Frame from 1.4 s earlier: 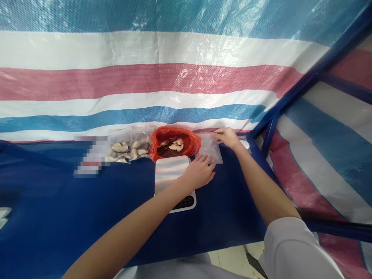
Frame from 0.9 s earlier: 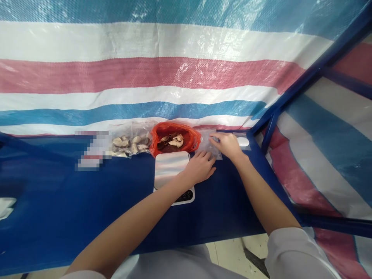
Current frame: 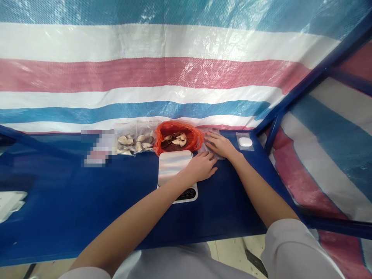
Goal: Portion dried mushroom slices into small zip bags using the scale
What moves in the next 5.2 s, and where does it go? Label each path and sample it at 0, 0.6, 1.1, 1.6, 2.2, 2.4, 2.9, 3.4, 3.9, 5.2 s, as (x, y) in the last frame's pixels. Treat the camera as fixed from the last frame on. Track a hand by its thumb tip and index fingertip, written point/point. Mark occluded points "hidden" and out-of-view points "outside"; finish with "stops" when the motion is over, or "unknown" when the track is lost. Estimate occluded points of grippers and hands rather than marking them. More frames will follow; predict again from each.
left hand: (216, 168)/(215, 161) (214, 166)/(211, 156) (212, 167)/(209, 161) (162, 170)/(166, 160) (149, 174)/(150, 160) (149, 174)/(150, 160) (150, 174)/(150, 160) (142, 170)/(143, 157) (136, 150)/(139, 137) (129, 148)/(135, 147)
right hand: (207, 142)/(203, 139) (207, 143)/(202, 139) (216, 149)/(211, 145) (199, 170)/(195, 164) (198, 170)/(194, 161) (198, 170)/(195, 161) (198, 169)/(196, 160) (202, 164)/(198, 156) stops

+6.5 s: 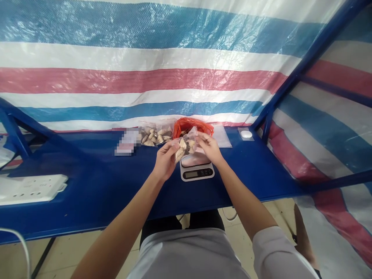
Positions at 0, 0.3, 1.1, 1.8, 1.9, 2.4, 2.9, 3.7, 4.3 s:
left hand: (180, 144)/(179, 141) (175, 145)/(174, 142) (189, 137)/(188, 140) (191, 138)/(189, 140) (191, 138)/(189, 141) (189, 142)/(188, 144) (186, 141)/(184, 144) (189, 140)/(186, 144) (191, 141)/(188, 145)
right hand: (195, 137)/(192, 134) (195, 137)/(194, 135) (188, 139)/(187, 136) (188, 142)/(187, 140) (189, 142)/(187, 141) (190, 142)/(189, 145) (190, 140)/(190, 141) (187, 145)/(186, 144) (189, 144)/(187, 145)

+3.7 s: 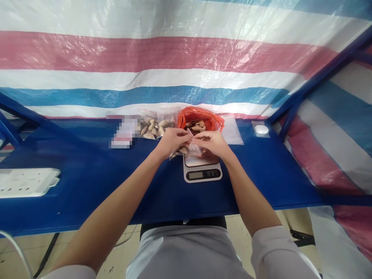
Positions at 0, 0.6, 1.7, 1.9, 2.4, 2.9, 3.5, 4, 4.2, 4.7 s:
clear zip bag for mushroom slices: (187, 146) (188, 147) (187, 148) (188, 147) (187, 146) (189, 147) (186, 144) (188, 132) (190, 129) (193, 113)
left hand: (195, 136)/(191, 140) (197, 138)/(193, 141) (192, 140)/(191, 143) (190, 140)/(189, 143) (196, 135)/(192, 140) (193, 138)/(191, 142) (184, 138)/(177, 139) (188, 145)/(189, 135) (187, 142)/(187, 135) (190, 123)/(186, 121)
right hand: (192, 142)/(191, 140) (194, 140)/(193, 141) (195, 139)/(194, 141) (198, 138)/(197, 139) (198, 136)/(197, 137) (197, 138)/(195, 137) (198, 136)/(196, 137) (198, 124)/(195, 126) (203, 120)/(199, 123) (205, 108)/(202, 108)

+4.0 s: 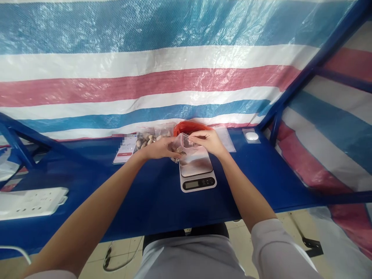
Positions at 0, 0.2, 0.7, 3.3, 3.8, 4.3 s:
clear zip bag for mushroom slices: (181, 146) (184, 143) (185, 128) (190, 124) stops
left hand: (182, 157)/(184, 147) (181, 154)/(182, 148) (183, 138)/(180, 135) (189, 115)/(188, 116) (186, 116)/(182, 117) (190, 112)/(186, 114)
right hand: (189, 138)/(188, 139) (194, 134)/(191, 136) (195, 124)/(193, 124) unknown

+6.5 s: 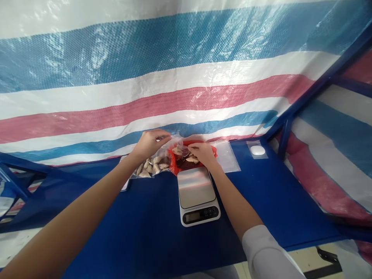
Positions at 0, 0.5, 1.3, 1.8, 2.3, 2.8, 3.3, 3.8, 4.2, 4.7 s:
clear zip bag for mushroom slices: (176, 146) (176, 143) (176, 145) (175, 143) (173, 142) (176, 142) (174, 142) stops
left hand: (173, 138)/(172, 138) (171, 136)/(171, 138) (171, 136)/(169, 138) (170, 135)/(169, 137) (168, 135)/(168, 136) (171, 134)/(170, 135) (167, 135)/(166, 137) (165, 133)/(165, 135) stops

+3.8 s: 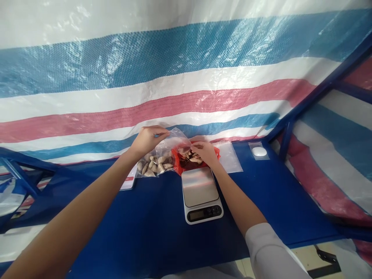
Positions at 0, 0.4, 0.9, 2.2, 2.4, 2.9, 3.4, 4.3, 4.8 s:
clear zip bag for mushroom slices: (176, 141) (178, 140) (179, 140) (188, 150) (190, 155) (202, 166) (209, 167) (230, 159) (229, 155)
left hand: (171, 134)/(171, 135) (171, 133)/(171, 134) (173, 133)/(173, 135) (181, 149)/(180, 148) (182, 155)/(183, 155) (191, 172)/(191, 164) (205, 178)/(202, 170) (223, 167)/(224, 161) (236, 178)/(235, 172)
right hand: (191, 147)/(190, 148) (192, 146)/(191, 147) (195, 146)/(193, 146) (201, 154)/(200, 153) (204, 160)/(202, 158) (213, 169)/(212, 165) (217, 169)/(216, 162) (239, 146)/(239, 146) (231, 142)/(233, 142)

